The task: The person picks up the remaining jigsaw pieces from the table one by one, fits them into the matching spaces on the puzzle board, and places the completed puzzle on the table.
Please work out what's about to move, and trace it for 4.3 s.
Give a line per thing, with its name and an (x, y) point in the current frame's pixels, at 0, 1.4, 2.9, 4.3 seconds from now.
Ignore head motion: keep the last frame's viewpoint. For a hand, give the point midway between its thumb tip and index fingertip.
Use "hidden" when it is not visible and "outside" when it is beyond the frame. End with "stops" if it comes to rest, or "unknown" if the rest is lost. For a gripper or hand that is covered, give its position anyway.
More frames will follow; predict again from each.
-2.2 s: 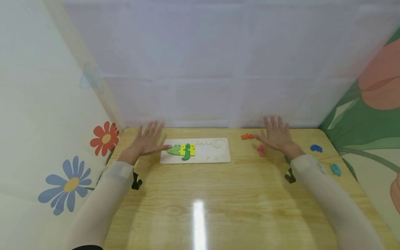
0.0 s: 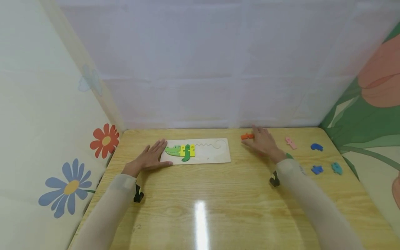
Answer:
right hand: (241, 132) (237, 134) (239, 139) (235, 142)

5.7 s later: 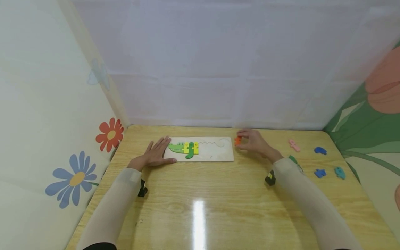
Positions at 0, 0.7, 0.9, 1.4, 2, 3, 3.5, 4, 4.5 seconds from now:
orange puzzle piece: (238, 141) (233, 143) (231, 143) (226, 145) (219, 144) (212, 147) (208, 147) (206, 148) (202, 149)
right hand: (230, 141) (225, 143) (224, 144) (219, 145) (211, 144) (203, 147) (199, 147) (197, 148) (193, 149)

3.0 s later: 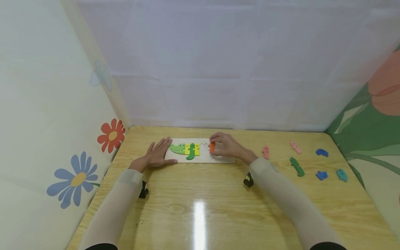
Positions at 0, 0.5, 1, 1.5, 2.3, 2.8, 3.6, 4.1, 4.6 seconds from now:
orange puzzle piece: (212, 148) (209, 148) (207, 149) (203, 150) stops
right hand: (204, 148) (200, 148) (198, 149) (194, 150) stops

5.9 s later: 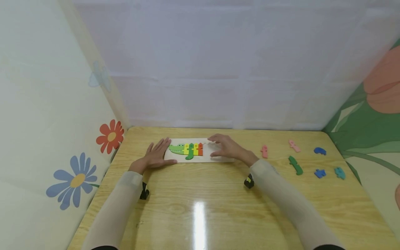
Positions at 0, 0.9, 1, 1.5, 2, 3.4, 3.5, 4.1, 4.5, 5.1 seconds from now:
right hand: (202, 148) (214, 149) (215, 149) (222, 152) (232, 153) (272, 144) (274, 144) (283, 144) (286, 145) (288, 146)

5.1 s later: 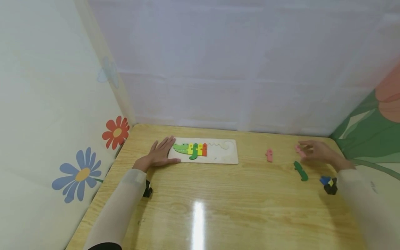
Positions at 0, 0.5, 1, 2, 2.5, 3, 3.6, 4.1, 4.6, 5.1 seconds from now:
light pink puzzle piece: (300, 151) (300, 151) (298, 151) (297, 152) (297, 152) (296, 151) (296, 151) (294, 150) (290, 149) (286, 149)
right hand: (293, 151) (292, 152) (290, 151) (289, 152) (289, 151) (289, 152) (289, 151) (287, 149) (283, 148) (279, 147)

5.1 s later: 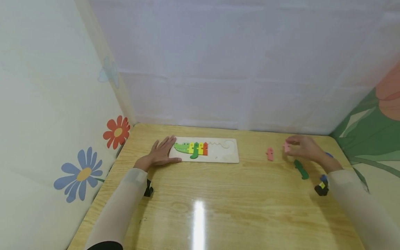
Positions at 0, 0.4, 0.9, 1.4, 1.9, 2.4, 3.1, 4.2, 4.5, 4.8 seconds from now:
light pink puzzle piece: (287, 148) (279, 146) (269, 147) (258, 146) (250, 147) (242, 148) (231, 150) (220, 150) (218, 151) (216, 150)
right hand: (279, 146) (271, 145) (261, 146) (251, 146) (242, 147) (234, 148) (222, 150) (212, 151) (209, 152) (208, 151)

